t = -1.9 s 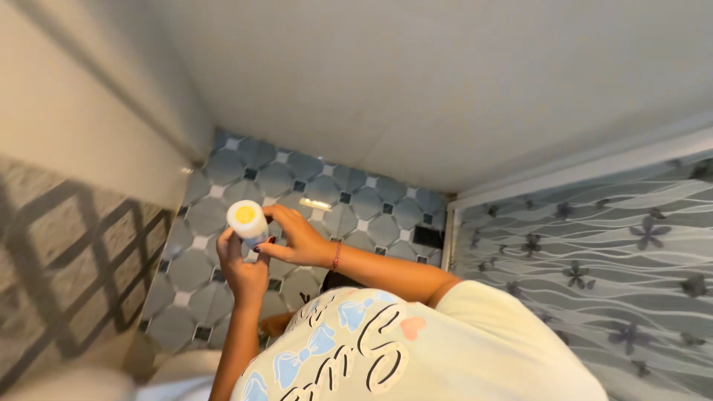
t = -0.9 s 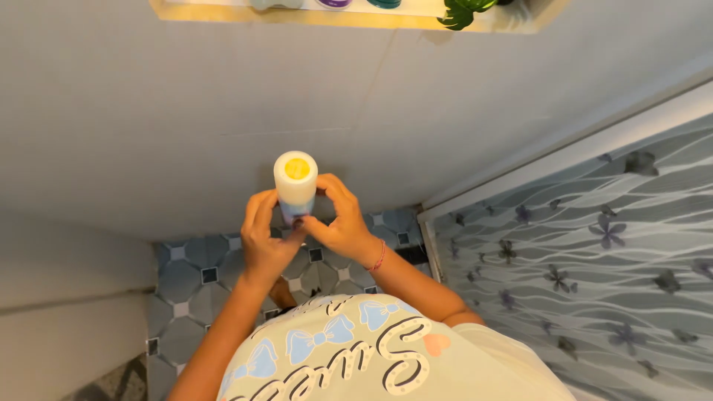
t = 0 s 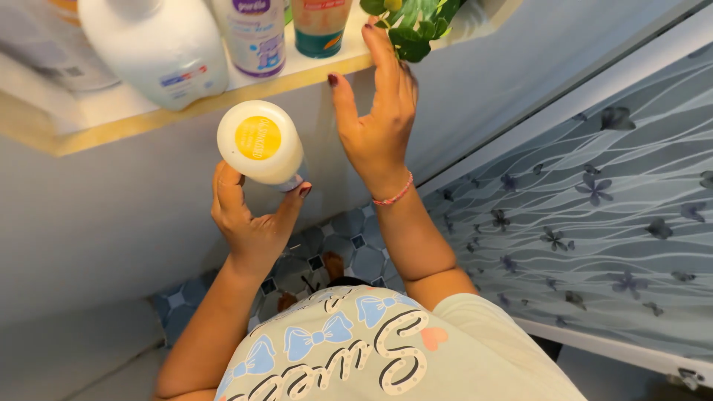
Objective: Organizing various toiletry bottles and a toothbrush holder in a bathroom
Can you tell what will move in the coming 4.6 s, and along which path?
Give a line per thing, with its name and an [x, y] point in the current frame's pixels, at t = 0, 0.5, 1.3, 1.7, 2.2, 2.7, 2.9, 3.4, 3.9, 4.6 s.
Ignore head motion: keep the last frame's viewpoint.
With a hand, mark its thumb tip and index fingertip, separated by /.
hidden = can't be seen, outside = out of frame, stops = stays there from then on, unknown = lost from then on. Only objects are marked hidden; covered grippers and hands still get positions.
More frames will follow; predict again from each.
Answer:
blue-purple spray can with white cap: [267, 150] [260, 127] [243, 113] [242, 120] [240, 124] [242, 125] [248, 122] [307, 106] [320, 1] [306, 10]
orange face wash tube with teal cap: [321, 25] [310, 18] [317, 17] [325, 13] [327, 8] [352, 3] [358, 1] outside stops
left hand: [305, 182]/[248, 162] [315, 162]/[250, 145] [302, 160]/[236, 137] [301, 161]/[233, 143] [300, 165]/[233, 146] [299, 163]/[234, 145] [300, 161]/[235, 141] [322, 140]/[275, 116] [335, 136]/[296, 100] [338, 151]/[303, 118]
right hand: [339, 73]/[369, 36] [307, 54]/[357, 13] [323, 95]/[298, 67] [319, 89]/[321, 50] [293, 89]/[293, 38] [307, 77]/[331, 17] [316, 73]/[344, 14] [300, 158]/[327, 112] [312, 52]/[346, 1] [322, 91]/[351, 43]

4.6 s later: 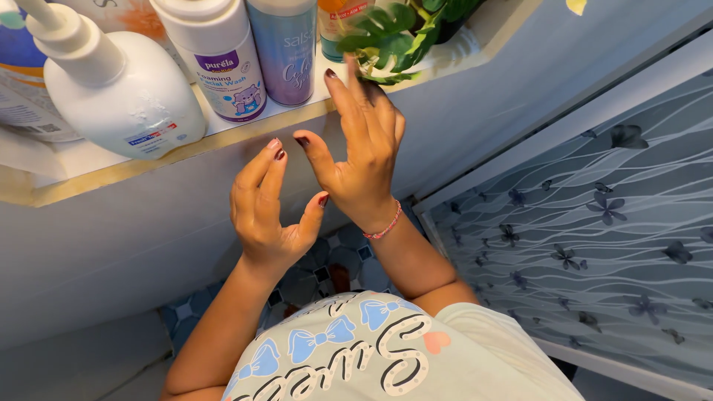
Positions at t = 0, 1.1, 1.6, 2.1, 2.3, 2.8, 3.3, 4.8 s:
blue-purple spray can with white cap: [285, 47] [285, 47] [285, 47] [285, 47] [285, 47] [289, 59] [285, 57] [282, 61]
orange face wash tube with teal cap: [339, 26] [331, 34] [336, 37] [337, 37] [333, 43] stops
left hand: [320, 189]/[281, 159] [321, 195]/[289, 171] [317, 196]/[284, 170] [311, 198]/[276, 173] [275, 201]/[233, 181] [191, 172]/[124, 155] [153, 161]/[82, 148] [239, 182]/[185, 168]
right hand: [299, 132]/[329, 82] [349, 50]/[372, 15] [391, 55]/[361, 38] [357, 68]/[384, 30] [344, 118]/[371, 76] [264, 151]/[255, 116] [269, 146]/[262, 116] [290, 102]/[331, 72]

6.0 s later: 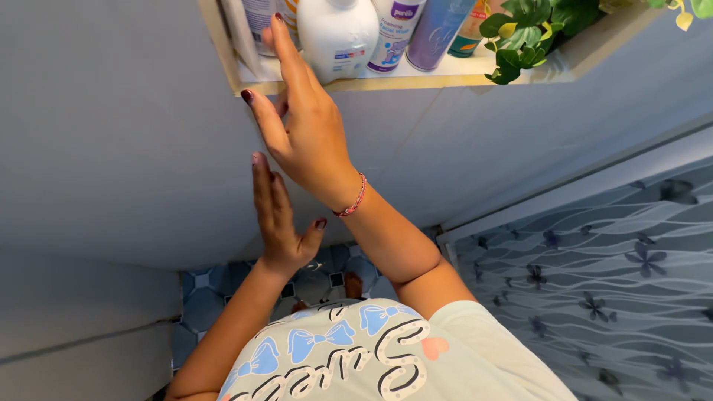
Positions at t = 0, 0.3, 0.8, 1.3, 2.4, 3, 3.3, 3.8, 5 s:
toothbrush in translucent white wrapper: [242, 36] [236, 30] [240, 36] [284, 79] outside outside outside hidden outside
left hand: [319, 217]/[275, 176] [299, 209]/[248, 172] [306, 202]/[257, 163] [260, 190]/[229, 148] outside outside outside outside outside
right hand: [253, 97]/[273, 29] [242, 77]/[244, 36] [254, 90]/[255, 65] [293, 150]/[283, 131] outside outside outside outside outside

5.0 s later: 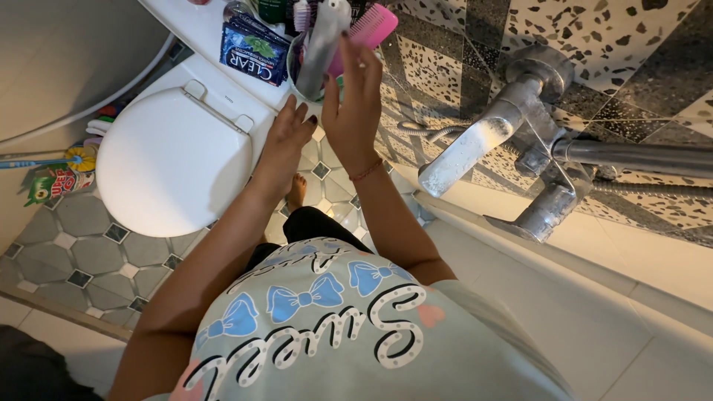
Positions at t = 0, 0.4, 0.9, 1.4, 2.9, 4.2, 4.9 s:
left hand: [309, 122]/[291, 97] [256, 158]/[268, 132] [167, 200]/[207, 182] [150, 251]/[189, 223] [305, 113]/[288, 79] [223, 156]/[224, 145] [254, 137]/[247, 118]
right hand: [334, 76]/[340, 41] [242, 211]/[229, 169] [214, 227]/[188, 215] [212, 212]/[197, 191] [356, 63]/[353, 50] [312, 112]/[309, 94] [318, 103]/[315, 96]

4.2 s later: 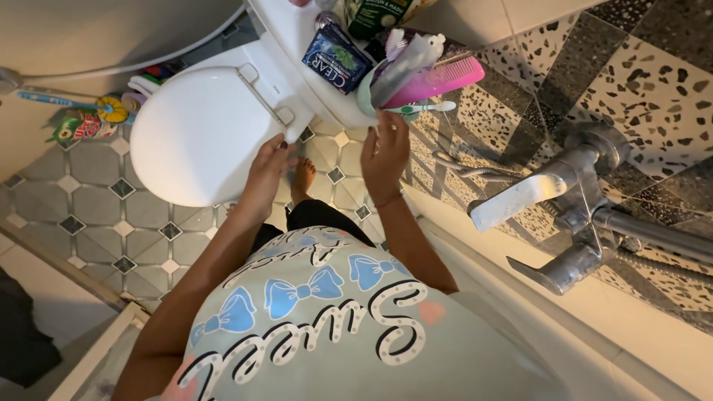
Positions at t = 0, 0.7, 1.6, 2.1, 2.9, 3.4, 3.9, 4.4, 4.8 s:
left hand: [282, 147]/[281, 136] [315, 137]/[309, 117] [327, 68]/[309, 58] [312, 88]/[297, 78] [61, 307]/[55, 294] outside outside outside outside
right hand: [373, 128]/[376, 111] [381, 121]/[381, 114] [391, 126]/[384, 119] [366, 126]/[365, 114] [18, 328]/[4, 318] outside outside outside outside

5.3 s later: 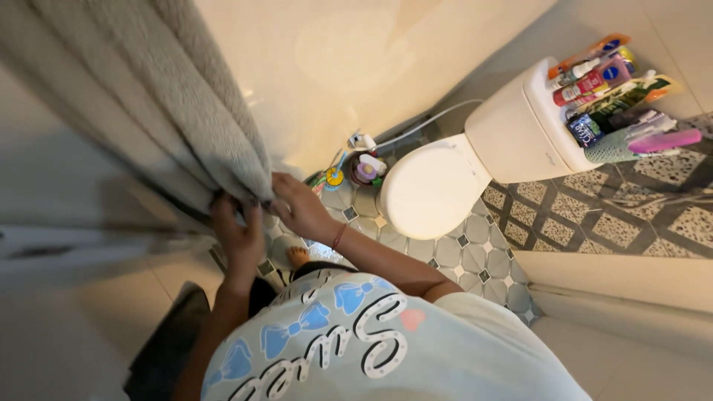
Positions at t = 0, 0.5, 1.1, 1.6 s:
grey towel: [156, 100] [190, 89] [192, 213] [192, 213]
left hand: [252, 199]/[236, 185] [227, 246]/[219, 210] outside/[205, 388] outside
right hand: [267, 200]/[264, 184] [236, 204]/[259, 174] [214, 373]/[242, 357] outside

